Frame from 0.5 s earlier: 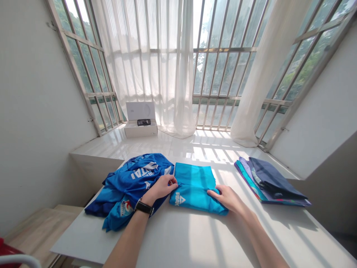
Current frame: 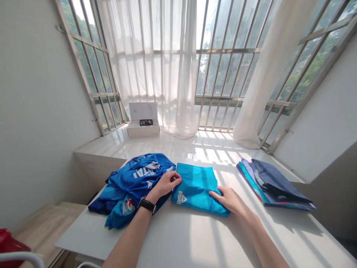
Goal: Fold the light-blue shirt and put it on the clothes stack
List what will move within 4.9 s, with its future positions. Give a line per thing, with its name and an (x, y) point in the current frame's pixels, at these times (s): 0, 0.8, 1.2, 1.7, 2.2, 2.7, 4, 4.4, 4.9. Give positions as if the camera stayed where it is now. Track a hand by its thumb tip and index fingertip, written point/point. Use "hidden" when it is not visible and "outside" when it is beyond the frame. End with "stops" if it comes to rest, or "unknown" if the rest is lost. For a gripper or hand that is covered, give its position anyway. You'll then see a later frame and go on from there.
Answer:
light-blue shirt: (198, 190) (198, 189) (198, 189) (198, 187) (197, 185) (202, 189) (204, 187) (202, 197) (202, 192)
left hand: (182, 179)/(181, 181) (182, 177)/(180, 180) (178, 178)/(179, 179) (196, 199)/(196, 185) (196, 197)/(195, 183) (202, 202)/(200, 188) (208, 219)/(199, 204) (217, 242)/(222, 222) (208, 218)/(212, 205)
right hand: (209, 191)/(217, 198) (211, 188)/(214, 194) (210, 188)/(215, 194) (210, 187)/(216, 196) (195, 194)/(196, 181) (205, 194)/(204, 184) (217, 195)/(213, 186) (218, 191)/(207, 182) (211, 189)/(208, 190)

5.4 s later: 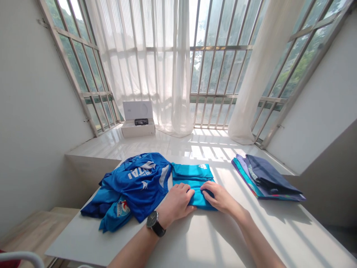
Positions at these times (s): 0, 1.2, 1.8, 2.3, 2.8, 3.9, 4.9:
left hand: (196, 208)/(195, 196) (183, 189)/(186, 187) (183, 182)/(182, 183) (182, 179)/(179, 188) (179, 183)/(179, 187) (183, 184)/(187, 187) (185, 193)/(181, 190)
right hand: (203, 190)/(200, 192) (209, 186)/(205, 187) (209, 182)/(212, 191) (210, 182)/(210, 187) (210, 187)/(213, 193) unknown

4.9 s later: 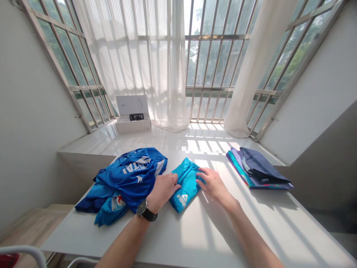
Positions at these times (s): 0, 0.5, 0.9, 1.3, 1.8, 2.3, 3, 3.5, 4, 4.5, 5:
light-blue shirt: (185, 184) (189, 183) (189, 183) (188, 183) (187, 185) (188, 187) (188, 189) (188, 188) (191, 191) stops
left hand: (180, 185)/(176, 183) (172, 176)/(177, 174) (173, 178)/(170, 175) (173, 182)/(173, 171) (179, 192)/(179, 183) (178, 187)/(181, 180) unknown
right hand: (195, 181)/(193, 180) (199, 181)/(208, 191) (195, 183)/(199, 190) (193, 185)/(194, 188) (189, 194)/(186, 177) (193, 192)/(195, 192) (198, 189)/(207, 196) (199, 185)/(206, 188) (200, 177)/(197, 177) (200, 183)/(197, 187) (201, 187)/(200, 190)

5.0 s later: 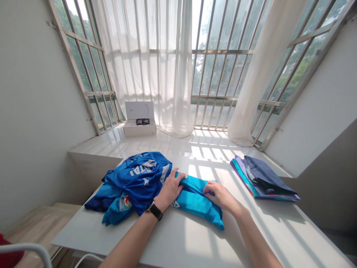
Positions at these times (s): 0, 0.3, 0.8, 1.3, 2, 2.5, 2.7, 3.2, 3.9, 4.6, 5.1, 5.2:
left hand: (180, 185)/(186, 176) (183, 184)/(189, 179) (182, 187)/(184, 183) (188, 191)/(189, 183) (189, 193)/(189, 184) (188, 193)/(188, 185) (186, 191)/(187, 185) (194, 193)/(196, 183) (192, 188)/(194, 185) (189, 183)/(187, 188) (195, 200)/(195, 185) (193, 198)/(193, 183)
right hand: (206, 194)/(205, 197) (206, 194)/(205, 197) (205, 194)/(205, 193) (202, 193)/(200, 188) (207, 192)/(204, 193) (209, 196)/(206, 197) (207, 197)/(207, 198) (208, 196)/(206, 199) (194, 191)/(200, 179) (200, 194)/(209, 182) (201, 194)/(210, 183) unknown

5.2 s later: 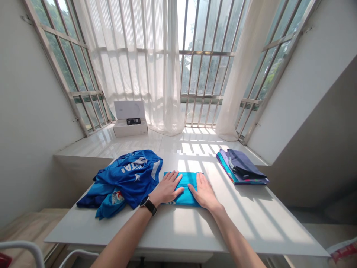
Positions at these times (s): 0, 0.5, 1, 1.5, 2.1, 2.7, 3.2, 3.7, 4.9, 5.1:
light-blue shirt: (185, 189) (183, 188) (183, 188) (182, 188) (182, 187) (183, 187) (183, 187) (185, 187) (188, 239) (195, 237)
left hand: (181, 188)/(182, 175) (174, 177)/(177, 175) (174, 182)/(175, 183) (174, 184)/(170, 187) (176, 183)/(174, 185) (174, 181)/(173, 179) (174, 176)/(176, 173) (183, 187)/(183, 175) (192, 261)/(201, 235) (190, 235)/(199, 231)

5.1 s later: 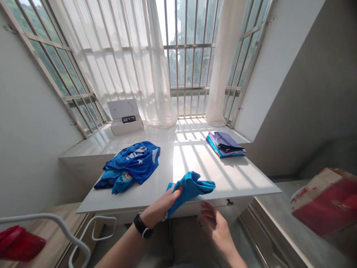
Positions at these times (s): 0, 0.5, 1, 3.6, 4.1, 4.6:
light-blue shirt: (188, 190) (195, 186) (225, 133) (227, 142) (222, 139) (223, 142)
left hand: (184, 188)/(191, 188) (186, 164)/(204, 171) (213, 123)/(226, 129) (217, 128)/(217, 131) (235, 148)/(230, 139) (195, 156)/(195, 149)
right hand: (202, 214)/(202, 204) (210, 186)/(204, 182) (236, 132)/(233, 134) (229, 132)/(229, 133) (223, 130)/(226, 131) (219, 145)/(232, 140)

